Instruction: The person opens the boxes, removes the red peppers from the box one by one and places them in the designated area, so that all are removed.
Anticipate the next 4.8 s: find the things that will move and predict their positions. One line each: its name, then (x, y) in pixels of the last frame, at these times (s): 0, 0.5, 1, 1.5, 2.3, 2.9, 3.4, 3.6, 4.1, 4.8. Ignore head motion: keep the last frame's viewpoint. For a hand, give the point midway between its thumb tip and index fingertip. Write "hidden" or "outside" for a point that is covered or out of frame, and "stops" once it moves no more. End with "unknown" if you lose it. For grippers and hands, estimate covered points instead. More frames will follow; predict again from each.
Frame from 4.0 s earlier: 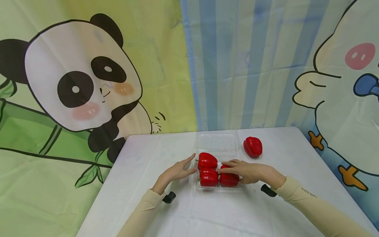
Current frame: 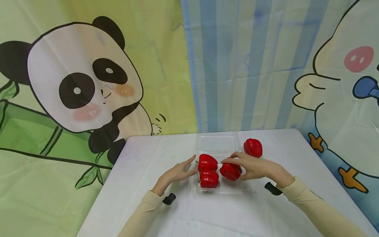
red bell pepper: (231, 171) (233, 169) (237, 167) (239, 164) (242, 163) (247, 162) (251, 161) (252, 161) (257, 161) (264, 159)
right hand: (230, 174) (233, 172) (236, 170) (239, 168) (242, 167) (247, 165) (251, 165) (253, 164) (257, 164) (264, 163)

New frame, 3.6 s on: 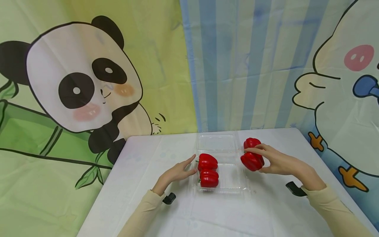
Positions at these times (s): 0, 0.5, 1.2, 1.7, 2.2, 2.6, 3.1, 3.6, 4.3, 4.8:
red bell pepper: (252, 161) (257, 160) (264, 159) (267, 157) (270, 157) (272, 156) stops
right hand: (253, 164) (257, 164) (264, 162) (266, 161) (269, 159) (271, 159) (273, 156) stops

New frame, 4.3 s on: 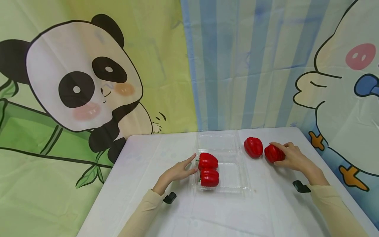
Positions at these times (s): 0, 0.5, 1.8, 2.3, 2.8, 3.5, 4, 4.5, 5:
right hand: (272, 155) (272, 154) (268, 149) (269, 148) (269, 148) (269, 148) (269, 147) (267, 144) (262, 143)

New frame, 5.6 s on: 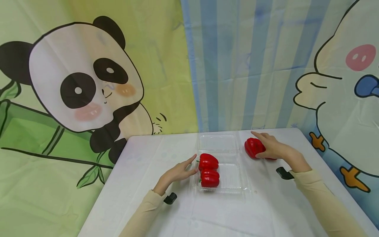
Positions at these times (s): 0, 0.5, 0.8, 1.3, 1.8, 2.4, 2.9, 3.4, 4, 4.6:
right hand: (253, 145) (247, 150) (243, 151) (235, 155) (229, 157) (220, 161) (214, 165) (210, 166) (206, 167) (206, 167)

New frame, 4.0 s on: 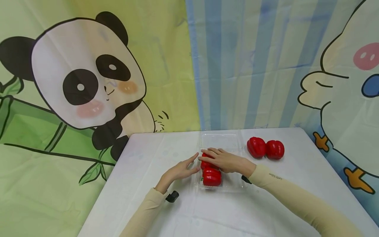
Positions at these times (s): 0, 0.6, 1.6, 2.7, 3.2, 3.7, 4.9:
red bell pepper: (210, 161) (210, 161) (212, 158) (216, 156) (218, 156) (220, 156) (226, 156)
right hand: (209, 166) (208, 166) (210, 163) (214, 160) (216, 160) (218, 160) (225, 160)

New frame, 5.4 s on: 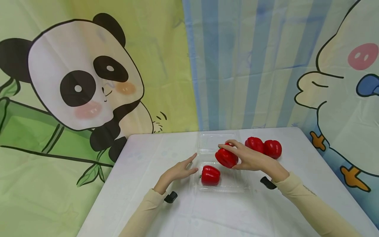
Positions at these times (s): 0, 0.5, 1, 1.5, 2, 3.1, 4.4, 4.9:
red bell pepper: (227, 156) (231, 156) (235, 156) (243, 156) (252, 157) (257, 166) stops
right hand: (226, 159) (230, 160) (235, 160) (242, 159) (251, 160) (255, 167) (253, 163) (252, 164)

